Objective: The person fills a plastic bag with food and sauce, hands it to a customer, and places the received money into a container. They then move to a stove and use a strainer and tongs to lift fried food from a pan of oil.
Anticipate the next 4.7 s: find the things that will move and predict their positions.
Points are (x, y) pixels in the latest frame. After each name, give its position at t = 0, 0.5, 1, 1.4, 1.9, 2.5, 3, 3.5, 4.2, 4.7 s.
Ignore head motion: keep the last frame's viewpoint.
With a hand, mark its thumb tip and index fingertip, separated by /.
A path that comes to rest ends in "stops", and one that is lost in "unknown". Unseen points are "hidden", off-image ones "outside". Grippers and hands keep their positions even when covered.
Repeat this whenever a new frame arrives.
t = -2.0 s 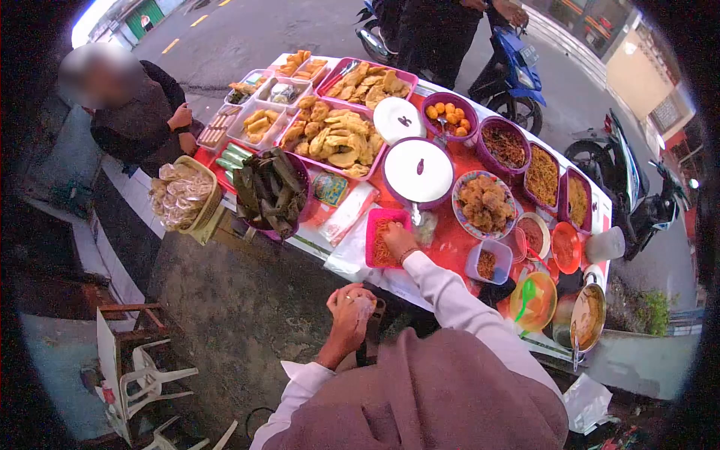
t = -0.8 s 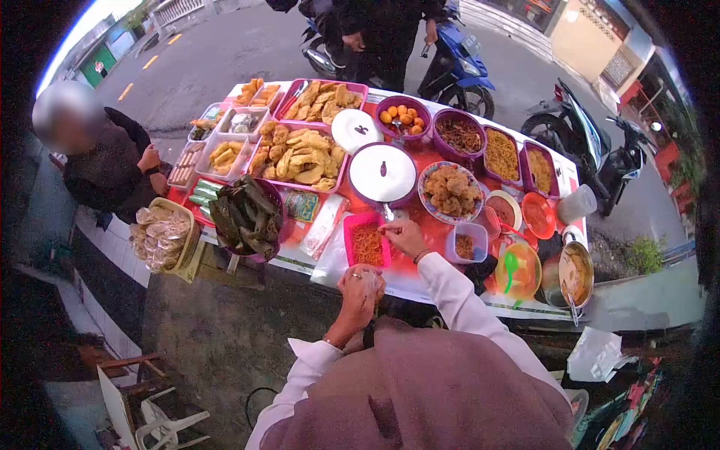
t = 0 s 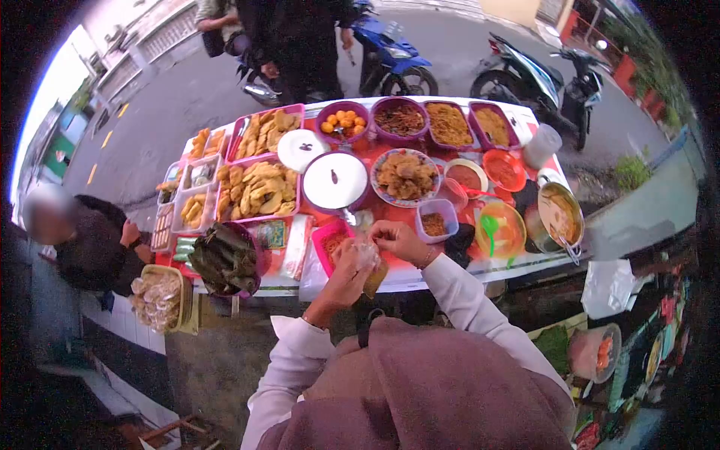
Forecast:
clear plastic bag of yellow curry: (371, 270) (437, 218) (418, 245) (435, 257) (436, 242) (403, 250) (402, 248) (405, 258) (402, 257) (399, 260)
orange rubber band: (370, 234) (392, 234) (412, 234) (426, 234) hidden hidden hidden hidden hidden hidden
left hand: (370, 265)/(375, 259) (426, 208)/(434, 215) (414, 233)/(414, 242) (417, 234)/(418, 244) (404, 229)/(409, 235) (399, 269)/(401, 267) (402, 265)/(404, 253) (411, 267)/(411, 255) (411, 266)/(411, 267) (391, 252)/(396, 245)
right hand: (375, 242)/(372, 240) (446, 250)/(438, 267) (458, 256)/(437, 280) (448, 210)/(442, 224) (421, 229)/(414, 237) (413, 239)/(406, 225) (412, 250)/(414, 238) (414, 256)/(419, 256) (406, 240)/(407, 226) (404, 258)/(404, 252)

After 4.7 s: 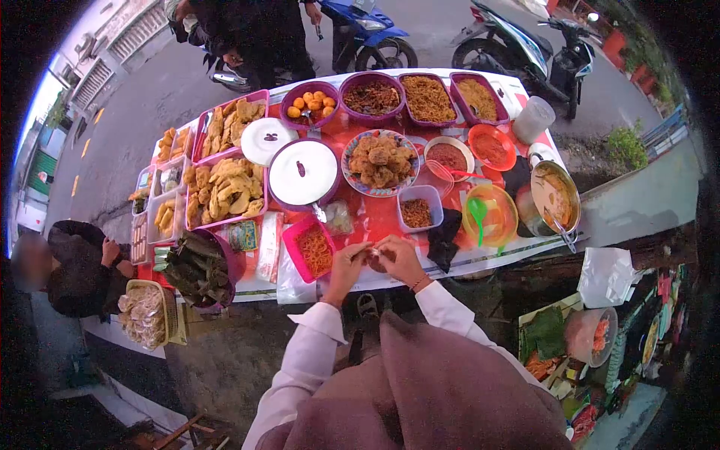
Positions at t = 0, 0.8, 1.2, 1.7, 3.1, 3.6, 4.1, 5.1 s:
left hand: (365, 253)/(371, 245) (383, 255)/(382, 249) (377, 260)/(379, 251) (382, 253)/(376, 242) (384, 259)/(379, 247) (377, 265)/(375, 259) (379, 261)/(370, 243) (376, 251)/(362, 236)
right hand: (380, 259)/(380, 252) (390, 246)/(392, 242) (389, 242)/(396, 235) (374, 254)/(380, 247) (381, 257)/(383, 244) (382, 245)/(381, 239) (373, 261)/(373, 247) (373, 250)/(364, 225)

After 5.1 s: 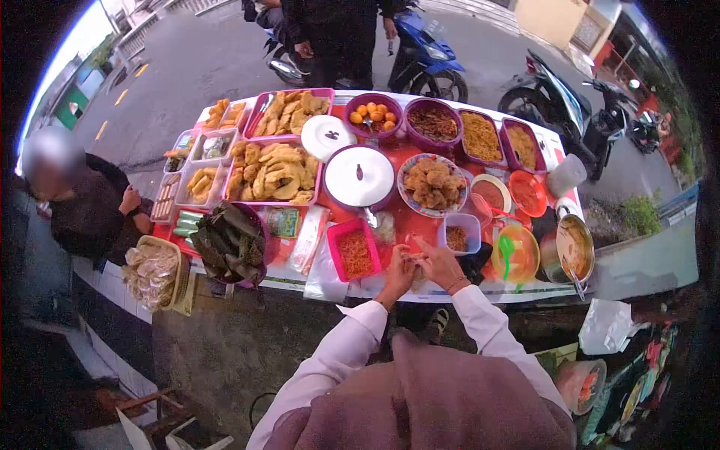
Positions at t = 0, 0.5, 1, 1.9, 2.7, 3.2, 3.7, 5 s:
clear plastic bag of yellow curry: (413, 265) (408, 265) (388, 257) (397, 265) stops
small clear plastic bag: hidden hidden hidden hidden (410, 236) (465, 249) (481, 267) (544, 255)
left hand: (419, 264)/(410, 248) (417, 276)/(407, 249) (313, 243)/(312, 241) (306, 226)/(302, 232) (381, 258)/(387, 252) (427, 260)/(431, 254) (483, 260)/(482, 255) (545, 256)/(543, 250)
right hand: (421, 262)/(418, 238) (411, 265)/(412, 237) (392, 270)/(400, 243) (408, 289)/(409, 275) (413, 243)/(422, 207) (499, 240)/(511, 221) (483, 271)/(491, 267) (551, 259)/(552, 250)

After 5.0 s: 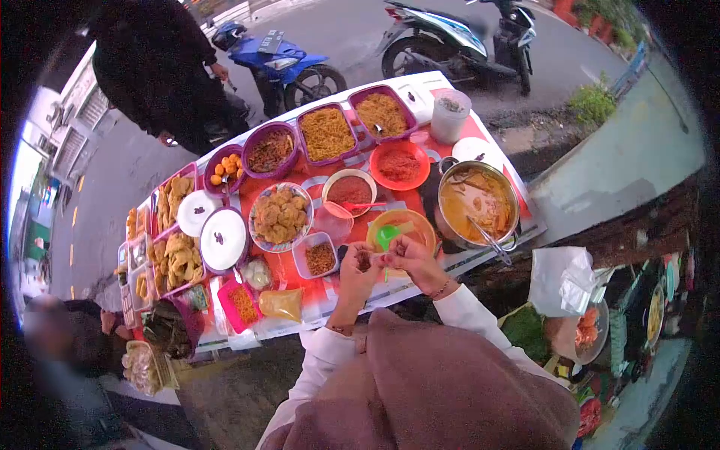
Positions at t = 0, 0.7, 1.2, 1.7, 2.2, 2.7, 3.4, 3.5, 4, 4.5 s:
small clear plastic bag: (379, 259) (371, 223) (374, 238) (388, 249) (374, 241) (354, 240) (275, 313) (271, 309) (287, 229) (315, 233)
left hand: (382, 258)/(377, 252) (376, 248)/(367, 240) (371, 248)/(370, 242) (384, 254)/(384, 248) (376, 249)/(368, 230) (344, 241)/(354, 224) (267, 283)/(265, 293) (262, 281)/(262, 289) (294, 245)/(288, 210) (321, 248)/(321, 230)
right hand: (390, 261)/(392, 247) (387, 229)/(394, 209) (379, 244)/(385, 226) (400, 250)/(405, 241) (385, 268)/(381, 258) (365, 254)/(362, 240) (279, 298)/(298, 297) (271, 291)/(290, 291) (302, 241)/(297, 232) (324, 219)/(322, 216)

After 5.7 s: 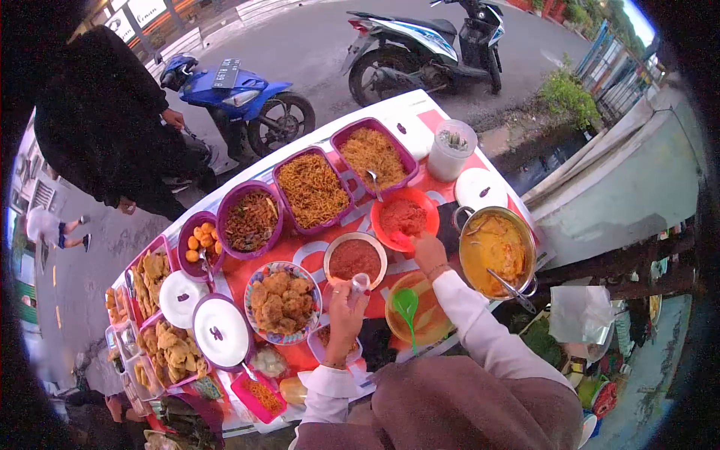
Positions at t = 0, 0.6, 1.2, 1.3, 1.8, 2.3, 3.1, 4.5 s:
small clear plastic bag: (359, 286) (361, 271) (361, 237) (361, 237) (371, 238) (382, 250) (357, 264) (364, 264)
red plastic spoon: (405, 238) (407, 241) (395, 228) (403, 231) (396, 233) (390, 238) hidden (411, 241)
left hand: (365, 294)/(360, 286) (367, 276)/(361, 262) (359, 247)/(357, 232) (362, 245)/(361, 230) (372, 240)/(375, 228) (384, 256)/(385, 241) (367, 267)/(364, 264) (366, 271)/(365, 259)
right hand: (417, 244)/(415, 241) (418, 251)/(417, 249) (414, 238)/(408, 229) (418, 240)/(413, 232) (424, 234)/(418, 227) (401, 239)/(406, 226) (363, 256)/(367, 244) (419, 246)/(419, 247)

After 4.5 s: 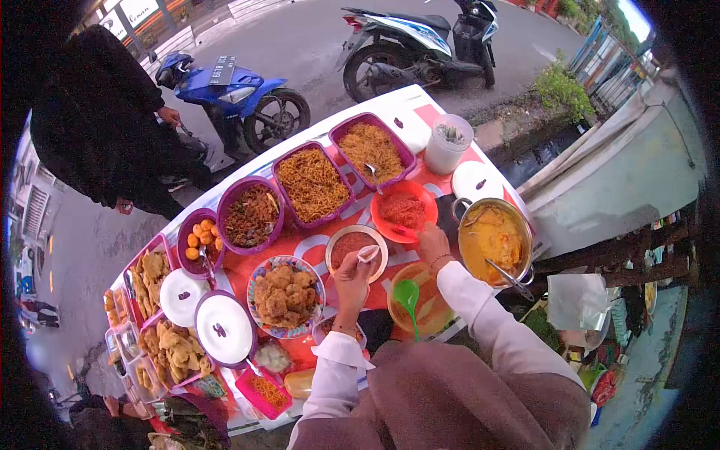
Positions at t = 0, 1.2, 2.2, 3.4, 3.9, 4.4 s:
small clear plastic bag: (368, 255) (364, 255) (364, 294) (354, 284) (368, 291) (362, 325)
red plastic spoon: (411, 233) (385, 246) hidden hidden hidden hidden
left hand: (370, 262)/(369, 250) (368, 262)/(364, 251) (376, 296)/(369, 280) (349, 283)/(356, 277) (364, 294)/(367, 288) (351, 338)/(356, 329)
right hand: (419, 238)/(419, 238) (416, 243)/(410, 236) (377, 306)/(376, 287) (393, 242)/(392, 226) (382, 269)/(377, 267) (368, 324)/(343, 303)

